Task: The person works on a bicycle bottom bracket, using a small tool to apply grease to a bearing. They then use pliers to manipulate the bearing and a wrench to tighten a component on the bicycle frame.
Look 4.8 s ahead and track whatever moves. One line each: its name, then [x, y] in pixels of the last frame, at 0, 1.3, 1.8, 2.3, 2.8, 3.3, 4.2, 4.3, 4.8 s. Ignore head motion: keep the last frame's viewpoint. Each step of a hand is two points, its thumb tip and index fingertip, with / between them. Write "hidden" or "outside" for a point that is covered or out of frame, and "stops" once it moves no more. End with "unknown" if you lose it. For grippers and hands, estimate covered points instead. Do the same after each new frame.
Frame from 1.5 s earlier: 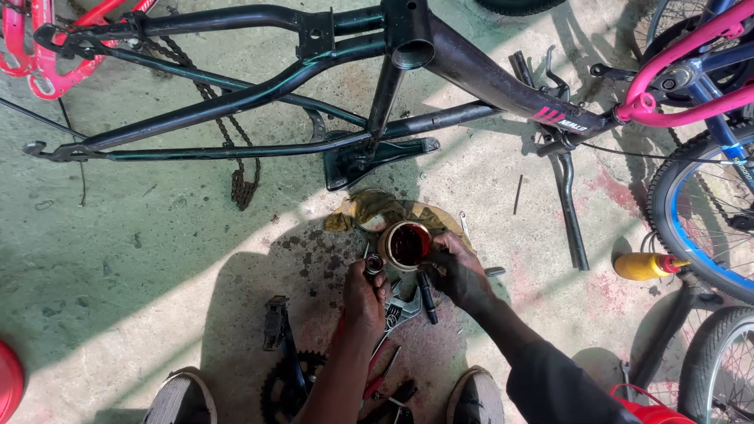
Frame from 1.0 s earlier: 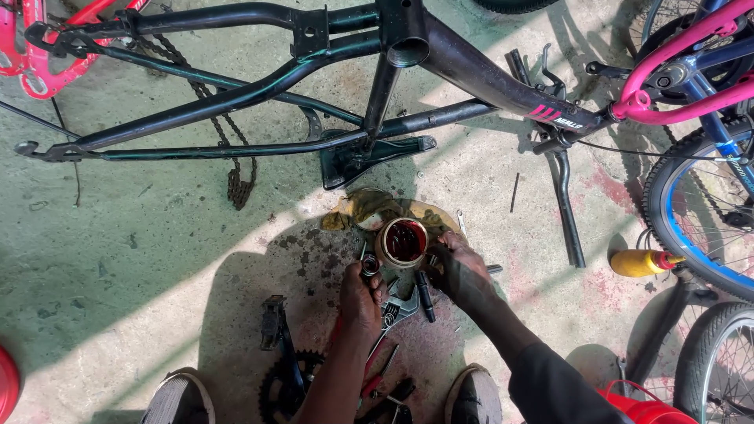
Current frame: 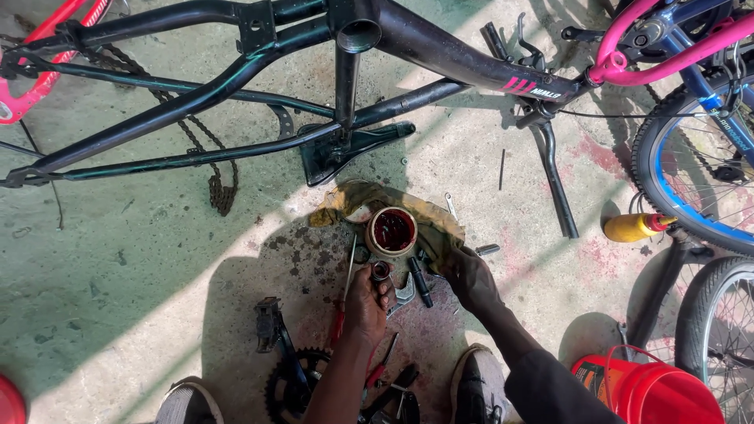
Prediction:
metal bearing cage ring: hidden [385, 306] [392, 295] [399, 283] [431, 235] [357, 232] [341, 305] [337, 301] [306, 345]
metal bottom bracket cup: [381, 271] [443, 248] [461, 241] stops
left hand: [367, 267]/[390, 265] [363, 279]/[376, 270] [357, 288]/[365, 289] [376, 276]/[389, 287] [415, 228]/[429, 245] [332, 213]/[367, 238] [314, 280]/[336, 320] [311, 280]/[332, 317] [249, 339]/[302, 312]
right hand: [438, 271]/[448, 267] [436, 255]/[445, 239] [389, 311]/[386, 295] [415, 288]/[410, 276] [472, 224]/[459, 209] [517, 170]/[511, 169] [459, 203]/[454, 195] [461, 204]/[462, 197] [480, 183]/[493, 184]

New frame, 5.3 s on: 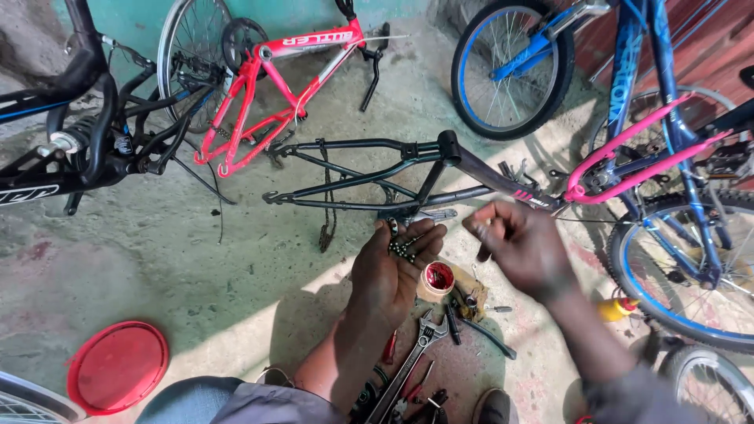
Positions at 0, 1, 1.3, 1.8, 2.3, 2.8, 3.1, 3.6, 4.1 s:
metal bearing cage ring: [391, 225] [392, 244] [393, 239] [389, 229] [454, 254] [422, 225] [416, 236] [420, 245] [424, 251]
handful of steel bearing balls: [402, 249] [398, 265] [397, 271] [397, 258] [406, 279] [415, 297] [437, 280] stops
left hand: [379, 223]/[403, 233] [379, 240]/[426, 235] [379, 237]/[412, 238] [371, 227]/[403, 233] [446, 245]/[463, 248] [410, 227]/[424, 219] [408, 235]/[413, 228] [416, 236]/[421, 235] [418, 240]/[422, 235]
right hand: [469, 228]/[469, 230] [399, 281]/[394, 262] [400, 279]/[395, 264] [438, 256]/[421, 250] [431, 257]/[408, 253] [416, 278]/[405, 272] [436, 255]/[423, 250] [432, 251]/[425, 245] [432, 250]/[423, 253]

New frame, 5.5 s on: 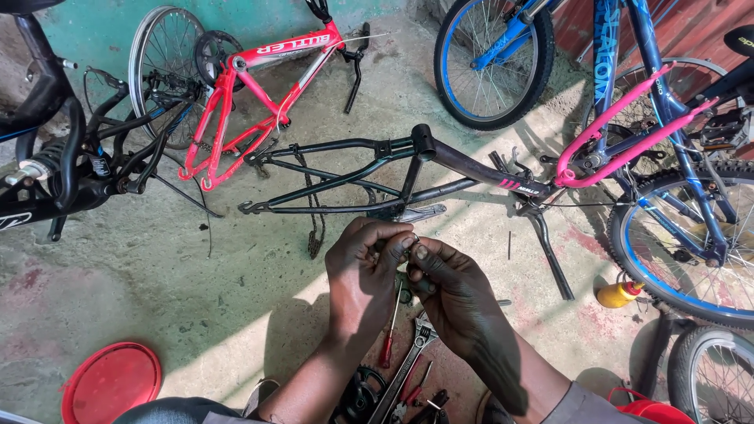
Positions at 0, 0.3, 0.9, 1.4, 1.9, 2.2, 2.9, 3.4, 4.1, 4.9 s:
handful of steel bearing balls: hidden hidden hidden hidden [442, 254] [440, 254] hidden hidden [424, 272] [417, 274]
left hand: [410, 240]/[411, 232] [408, 241]/[408, 232] [406, 242]/[408, 232] [407, 243]/[408, 233] [405, 235]/[412, 224] [409, 237]/[413, 227] [407, 236]/[415, 230] [405, 234]/[409, 255] [406, 237]/[406, 246] [404, 230]/[407, 254]

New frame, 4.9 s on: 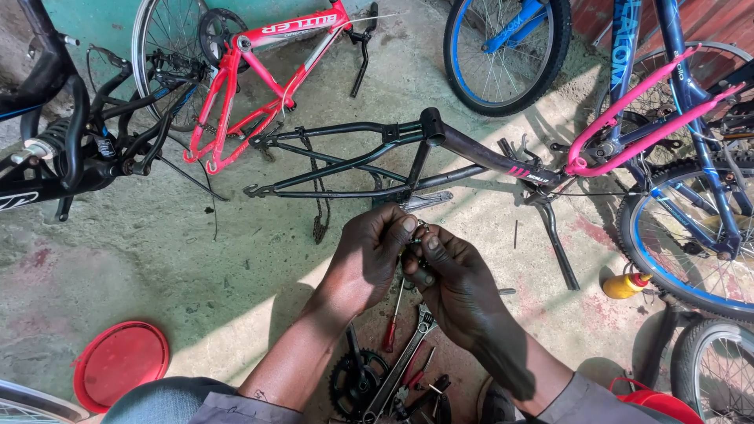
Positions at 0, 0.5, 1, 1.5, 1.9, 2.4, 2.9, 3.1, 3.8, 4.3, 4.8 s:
metal bearing cage ring: [417, 231] [415, 226] [419, 227] [420, 226] [421, 229] [420, 234] [420, 235] [424, 225] [405, 220] [413, 226] [419, 231]
handful of steel bearing balls: [424, 264] [431, 255] [437, 246] [440, 247] [442, 248] [444, 249] [442, 252] [441, 252] [438, 255] hidden hidden
left hand: [411, 218]/[414, 243] [403, 215]/[406, 242] [410, 219]/[411, 238] [419, 229]/[419, 246] [415, 229]/[427, 220] [416, 232]/[422, 233] [416, 232]/[421, 235] [416, 228]/[418, 223] [397, 220]/[406, 214] [413, 224]/[420, 217] [415, 225]/[423, 217]
right hand: [428, 234]/[419, 238] [420, 239]/[416, 237] [415, 241]/[417, 236] [431, 229]/[425, 235] [424, 234]/[418, 238] [419, 240]/[415, 249] [419, 240]/[415, 248] [424, 233]/[422, 240] [440, 246]/[431, 230] [434, 233]/[422, 225] [430, 239]/[419, 229]

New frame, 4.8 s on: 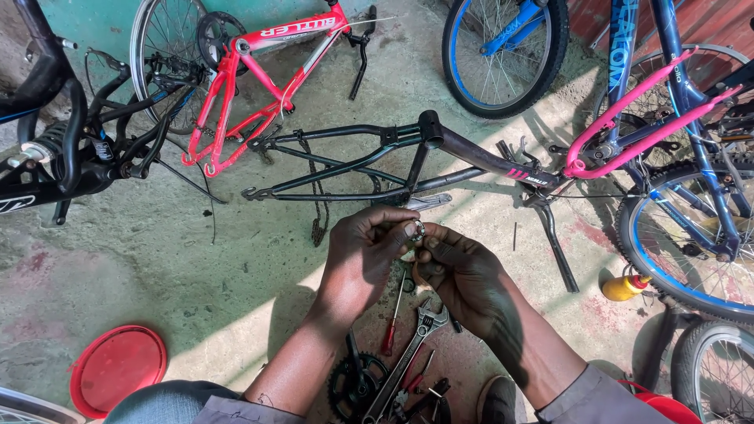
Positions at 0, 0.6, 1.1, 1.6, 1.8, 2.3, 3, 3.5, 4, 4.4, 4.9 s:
right hand: [428, 240]/[418, 230] [430, 242]/[417, 230] [430, 238]/[417, 237] [428, 235]/[423, 238] [427, 236]/[423, 239] [425, 237]/[424, 240] [428, 238]/[417, 237] [426, 240]/[423, 239] [430, 239]/[429, 241] [430, 238]/[429, 238] [433, 236]/[428, 235]

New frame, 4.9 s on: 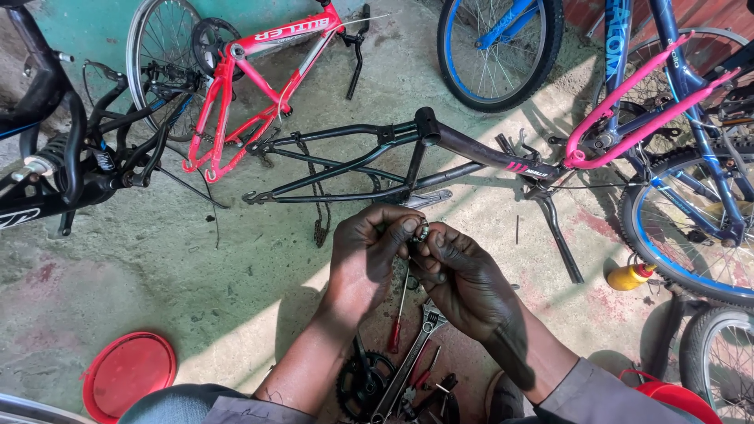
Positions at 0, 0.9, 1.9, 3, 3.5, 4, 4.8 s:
metal bearing cage ring: [421, 231] [408, 222] [418, 233] stops

